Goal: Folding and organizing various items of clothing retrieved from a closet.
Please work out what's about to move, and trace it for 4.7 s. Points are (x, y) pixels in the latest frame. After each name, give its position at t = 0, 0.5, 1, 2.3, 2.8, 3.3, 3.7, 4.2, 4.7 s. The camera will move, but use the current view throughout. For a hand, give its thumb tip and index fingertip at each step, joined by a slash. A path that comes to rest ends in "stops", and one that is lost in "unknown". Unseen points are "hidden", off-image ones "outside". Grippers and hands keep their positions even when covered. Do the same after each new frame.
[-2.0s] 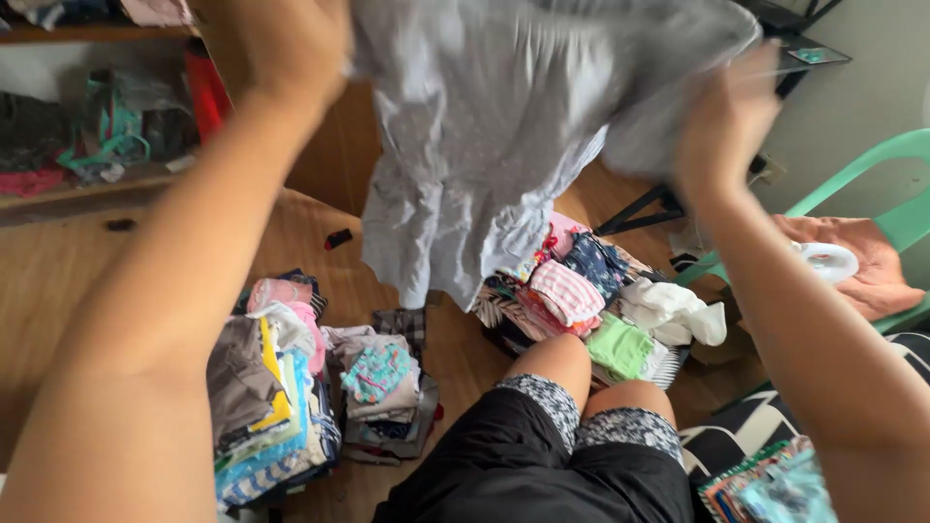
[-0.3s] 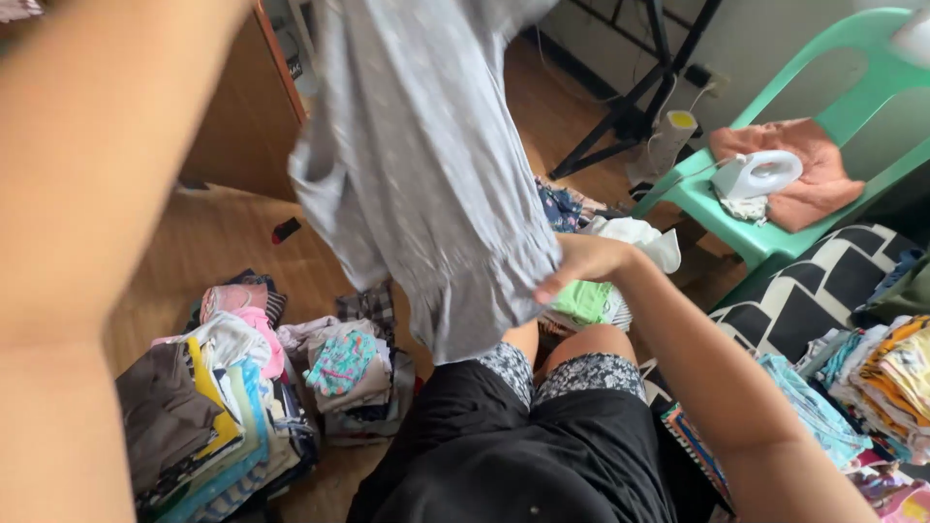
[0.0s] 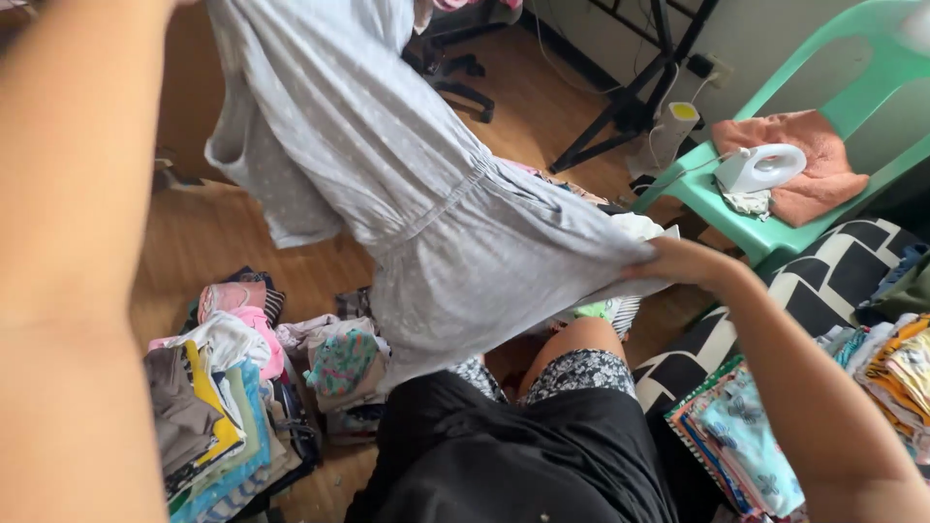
light gray dotted dress: (421, 211) (544, 218) (485, 378) (507, 401) (512, 385) (499, 414) (495, 416) (471, 411) (463, 370)
left hand: (323, 20)/(289, 5) (353, 150)/(352, 151) (300, 400)/(304, 406) (393, 331)/(403, 332) (331, 346)/(341, 317) (302, 435)/(302, 421) (328, 420)/(362, 441) (290, 387)/(317, 366) (277, 336)/(286, 331)
right hand: (624, 278)/(619, 267) (767, 188)/(754, 180) (667, 438)/(662, 443) (617, 314)/(603, 322) (701, 337)/(701, 304) (722, 457)/(721, 443) (660, 407)/(672, 375) (645, 414)/(643, 428) (643, 393)/(665, 373)

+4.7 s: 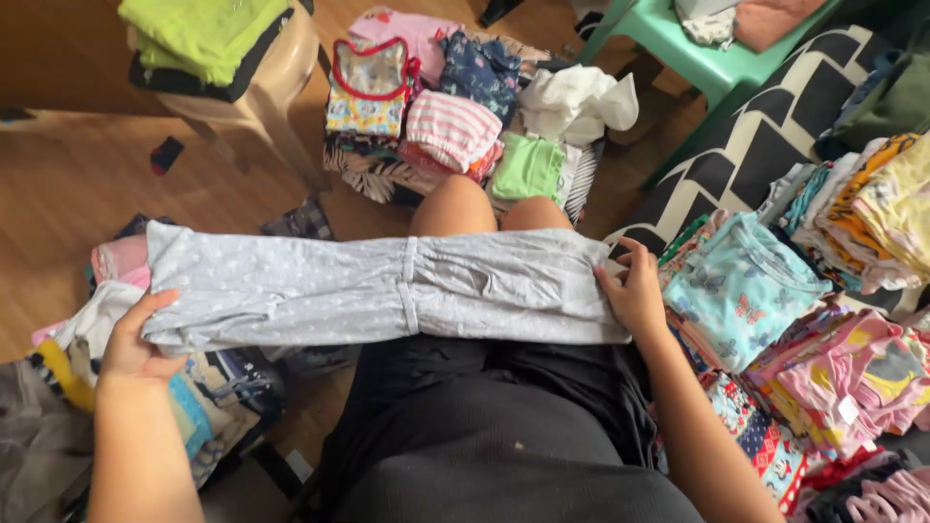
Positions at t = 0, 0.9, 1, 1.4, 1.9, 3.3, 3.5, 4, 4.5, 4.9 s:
light gray dotted dress: (400, 291) (496, 300) (521, 302) (509, 300) (484, 294) (465, 297) (445, 299) (486, 279) (418, 310) (418, 314)
left hand: (169, 300)/(181, 291) (262, 308)/(271, 276) (309, 315)/(307, 289) (510, 312)/(506, 266) (509, 306)/(498, 274) (574, 281)/(558, 269) (530, 283)/(538, 261) (587, 281)/(589, 239) (350, 311)/(377, 303) (342, 273)/(374, 285)
right hand: (593, 274)/(615, 248) (729, 274)/(713, 263) (760, 273)/(746, 256) (635, 280)/(632, 221) (519, 313)/(528, 245) (559, 333)/(559, 274) (590, 250)/(563, 230) (577, 266)/(558, 247) (486, 284)/(483, 266) (487, 257)/(483, 261)

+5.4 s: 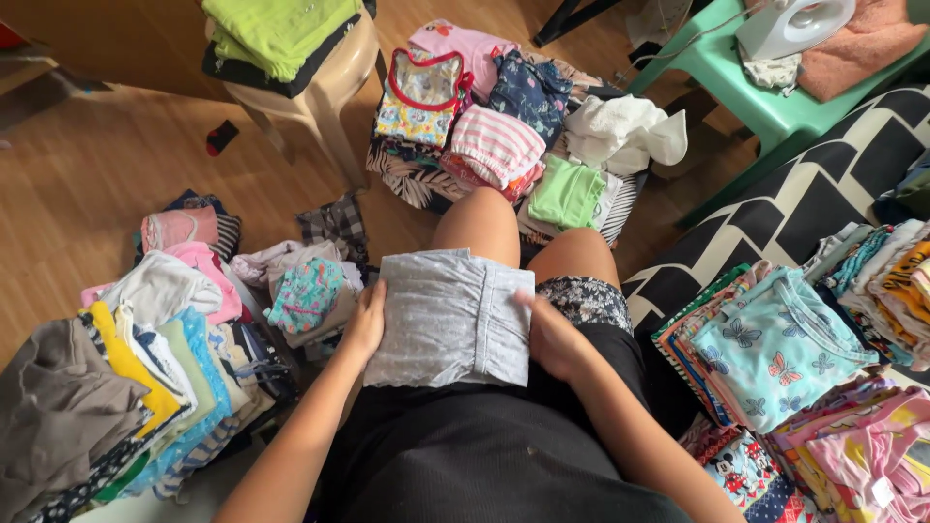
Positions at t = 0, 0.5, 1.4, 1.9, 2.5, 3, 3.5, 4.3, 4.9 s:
light gray dotted dress: (448, 320) (528, 253) (595, 321) (596, 296) (783, 375) (776, 404) (859, 423) (837, 435) outside
left hand: (381, 282)/(382, 284) (421, 259)/(465, 251) (567, 257)/(584, 271) (573, 243)/(583, 248) (730, 303)/(749, 297) (841, 318)/(850, 355) (758, 373)/(786, 394) (735, 406)/(732, 396) (718, 434)/(736, 414)
right hand: (528, 282)/(503, 291) (540, 271)/(534, 211) (561, 317)/(596, 270) (605, 323)/(687, 276) (859, 477)/(901, 426) (839, 467)/(802, 423) (912, 494)/(885, 449) outside/(927, 464) outside

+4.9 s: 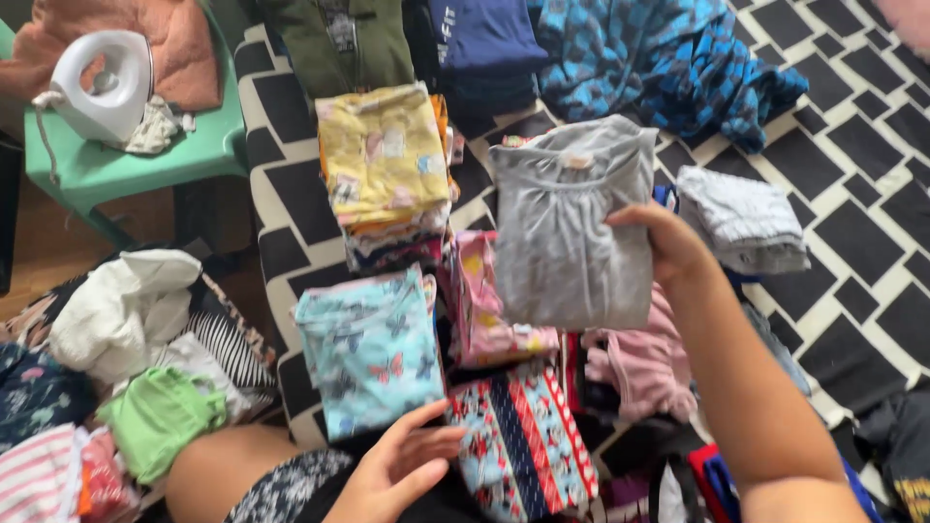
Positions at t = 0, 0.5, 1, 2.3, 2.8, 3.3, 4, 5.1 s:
light gray dotted dress: (574, 225) (541, 174) (570, 118) (551, 166) (560, 170) (549, 156) stops
navy floral garment with pink buttons: (41, 392) (41, 392) (41, 392) (41, 392) (41, 392) (41, 392) (41, 392) outside
right hand: (613, 220)/(590, 206) (573, 169)/(568, 168) (596, 127)/(583, 124) (574, 170)/(566, 164) (583, 166)/(584, 153) (512, 188)/(525, 144) (473, 181)/(469, 161) (194, 359)/(153, 397)

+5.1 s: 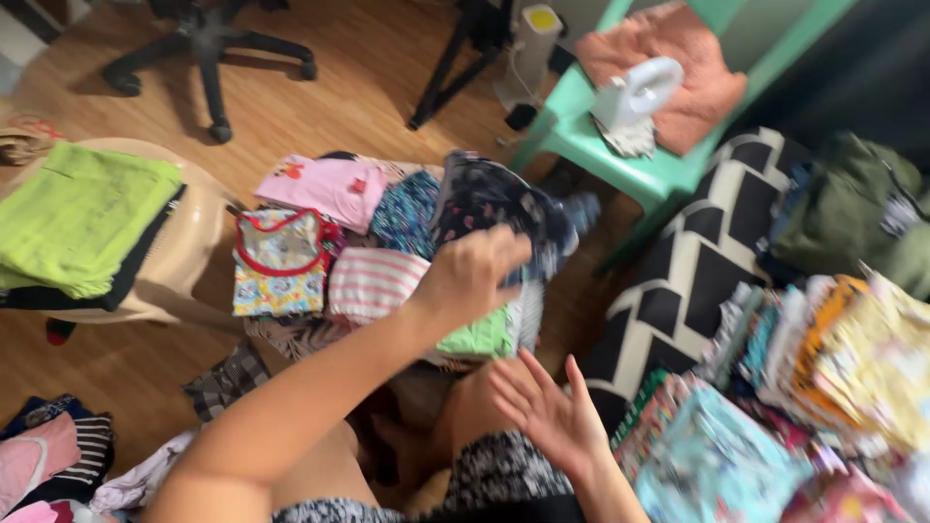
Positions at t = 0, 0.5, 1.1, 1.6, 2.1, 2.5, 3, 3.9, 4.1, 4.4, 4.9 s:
navy floral garment with pink buttons: (501, 215) outside outside (542, 493) outside (635, 405) outside outside outside outside outside
left hand: (519, 292)/(523, 254) outside outside (528, 503)/(523, 473) outside outside/(516, 436) outside outside/(516, 511) outside/(496, 517) outside/(508, 511) outside
right hand: (569, 356)/(514, 345) (601, 489)/(570, 480) (589, 515)/(585, 480) (608, 505)/(592, 479) (633, 474)/(601, 473) (712, 467)/(655, 432) outside outside outside outside outside

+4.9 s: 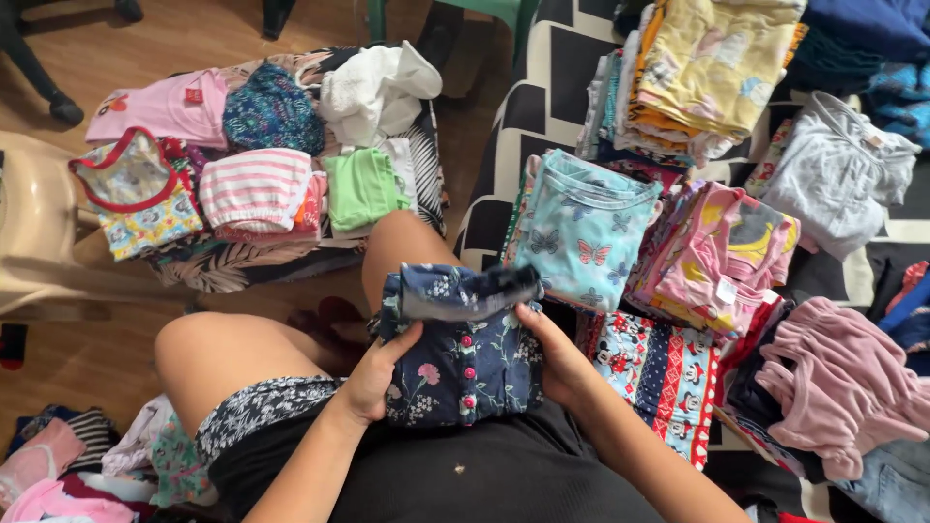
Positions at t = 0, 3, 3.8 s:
teal and blue speckled garment: (272, 110) (283, 105) (313, 27)
left hand: (417, 322)/(443, 317) (289, 122)/(281, 144) (350, 153)/(352, 112)

